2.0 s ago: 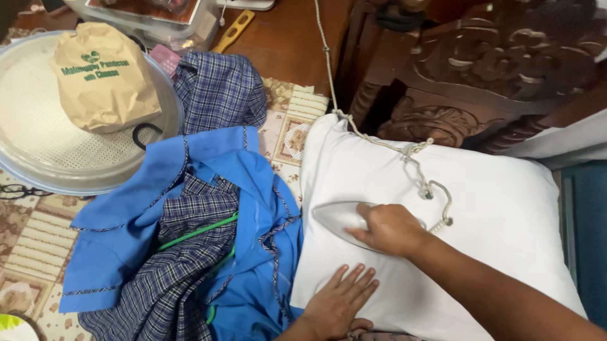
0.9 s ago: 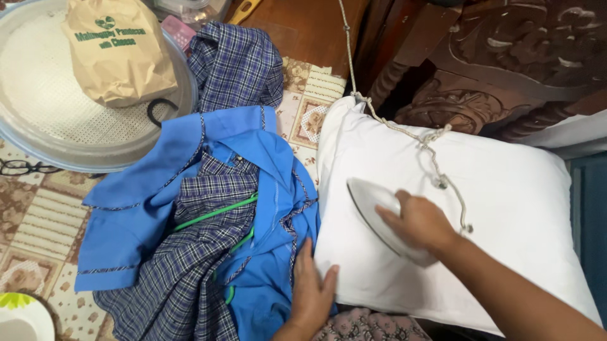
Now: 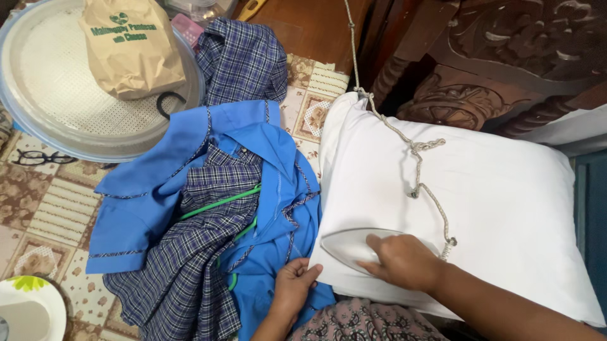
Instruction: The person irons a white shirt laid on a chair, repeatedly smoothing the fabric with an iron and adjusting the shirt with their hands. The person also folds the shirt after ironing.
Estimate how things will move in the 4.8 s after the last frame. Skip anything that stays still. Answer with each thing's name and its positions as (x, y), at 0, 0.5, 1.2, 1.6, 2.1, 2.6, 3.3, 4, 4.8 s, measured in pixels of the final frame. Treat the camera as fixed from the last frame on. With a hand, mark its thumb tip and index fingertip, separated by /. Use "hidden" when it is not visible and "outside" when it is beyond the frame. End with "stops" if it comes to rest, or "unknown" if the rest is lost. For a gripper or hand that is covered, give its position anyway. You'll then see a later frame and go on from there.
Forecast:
white clothes iron: (368, 250) (368, 250) (379, 260) (393, 262) (400, 221) (394, 224) (360, 52) (315, 42) (315, 42)
white shirt: (455, 218) (456, 214) (455, 218) (457, 218) (454, 220) (455, 221) (429, 212) (434, 228) (457, 222)
left hand: (320, 266)/(321, 265) (318, 270)/(319, 265) (313, 273)/(311, 259) (311, 273)/(310, 261) (309, 272)/(308, 260) (309, 271)/(308, 261) (313, 271)/(312, 260) (315, 278)/(310, 273) (329, 266)/(325, 265)
right hand: (360, 265)/(376, 250) (362, 265)/(377, 250) (373, 279)/(380, 258) (388, 284)/(393, 264) (394, 225)/(408, 206) (391, 237)/(396, 217) (377, 69)/(386, 57) (424, 143)/(447, 130) (589, 223)/(596, 234)

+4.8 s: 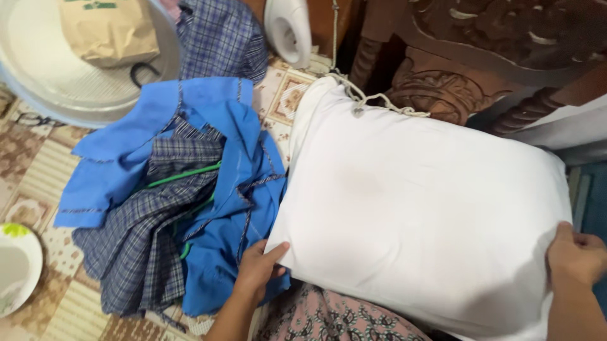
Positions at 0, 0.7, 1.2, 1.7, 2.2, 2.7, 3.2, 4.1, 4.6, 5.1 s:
white clothes iron: (287, 27) (287, 27) (287, 27) (293, 26) (365, 197) (339, 169) (334, 163) (332, 182) (321, 212) (317, 215)
white shirt: (422, 213) (431, 219) (407, 205) (374, 194) (398, 199) (403, 193) (407, 193) (404, 202) stops
left hand: (286, 243)/(285, 244) (295, 255)/(294, 251) (296, 257)/(298, 264) (297, 260)/(298, 263) (297, 260)/(298, 264) (296, 256)/(298, 261) (297, 256)/(299, 261) (297, 257)/(299, 261) (286, 269)/(288, 272) (274, 269)/(275, 265)

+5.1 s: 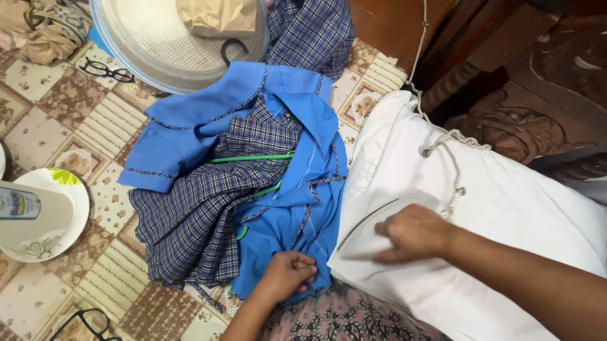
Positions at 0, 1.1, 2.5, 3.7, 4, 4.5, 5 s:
white clothes iron: (381, 229) (373, 244) (383, 210) (412, 192) (413, 195) (370, 239) (371, 240)
white shirt: (469, 232) (469, 232) (471, 237) (484, 244) (484, 246) (480, 240) (480, 240)
left hand: (315, 269)/(314, 264) (310, 262)/(312, 254) (336, 263)/(328, 264) (354, 288)/(359, 244) (351, 290)/(355, 247) (322, 266)/(311, 233) (319, 262)/(306, 229)
right hand: (376, 263)/(390, 241) (371, 278)/(384, 256) (375, 227)/(390, 208) (405, 211)/(421, 193) (407, 216)/(417, 194) (375, 261)/(375, 237) (392, 237)/(381, 230)

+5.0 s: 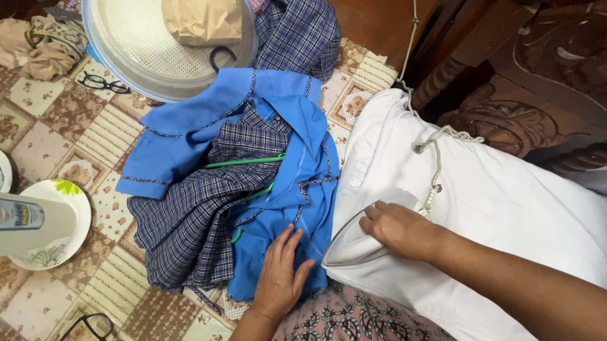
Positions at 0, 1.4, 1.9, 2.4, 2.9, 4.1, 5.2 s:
white clothes iron: (364, 237) (367, 229) (376, 214) (416, 189) (410, 142) (440, 274) (423, 181)
left hand: (312, 261)/(297, 230) (314, 250)/(299, 221) (346, 254)/(328, 214) (342, 252)/(340, 248) (354, 227)/(352, 211) (336, 256)/(347, 237) (334, 254)/(344, 234)
right hand: (384, 233)/(374, 226) (358, 266)/(372, 239) (365, 248)/(375, 223) (411, 183)/(425, 179) (408, 153)/(422, 140) (416, 294)/(427, 278) (404, 167)/(426, 164)

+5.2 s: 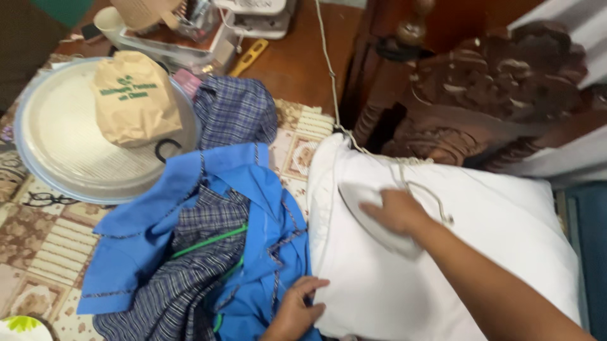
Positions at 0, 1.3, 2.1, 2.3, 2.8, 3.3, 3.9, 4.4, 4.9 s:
white clothes iron: (377, 220) (319, 116) stops
white shirt: (441, 260) (431, 256) (462, 234) (503, 119) (451, 262) (436, 264) (443, 276) (450, 274) (439, 263)
left hand: (323, 309)/(327, 286) (322, 302)/(328, 283) (327, 225)/(331, 205) (333, 101)/(345, 74) (304, 321)/(319, 281) (306, 333)/(309, 316) outside (440, 319)/(434, 315) outside/(429, 337)
right hand: (361, 207)/(380, 199) (447, 193)/(476, 180) outside outside outside/(594, 325) outside outside outside/(492, 333) outside

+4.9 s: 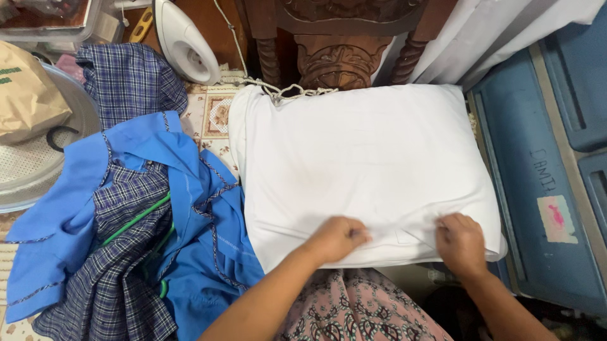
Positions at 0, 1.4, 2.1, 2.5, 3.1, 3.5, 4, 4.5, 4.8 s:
left hand: (370, 242)/(365, 236) (332, 204)/(368, 189) (298, 246)/(296, 234) (293, 251)/(282, 239) (272, 248)/(271, 243) (254, 283)/(253, 283) (375, 285)/(371, 253) (372, 217)/(370, 216) (371, 237)/(370, 239)
right hand: (437, 225)/(436, 220) (343, 238)/(337, 227) (390, 233)/(371, 214) (435, 236)/(440, 218) (501, 235)/(505, 231) (512, 248)/(514, 243) (397, 268)/(387, 252) (386, 255)/(385, 246) (384, 250)/(400, 227)

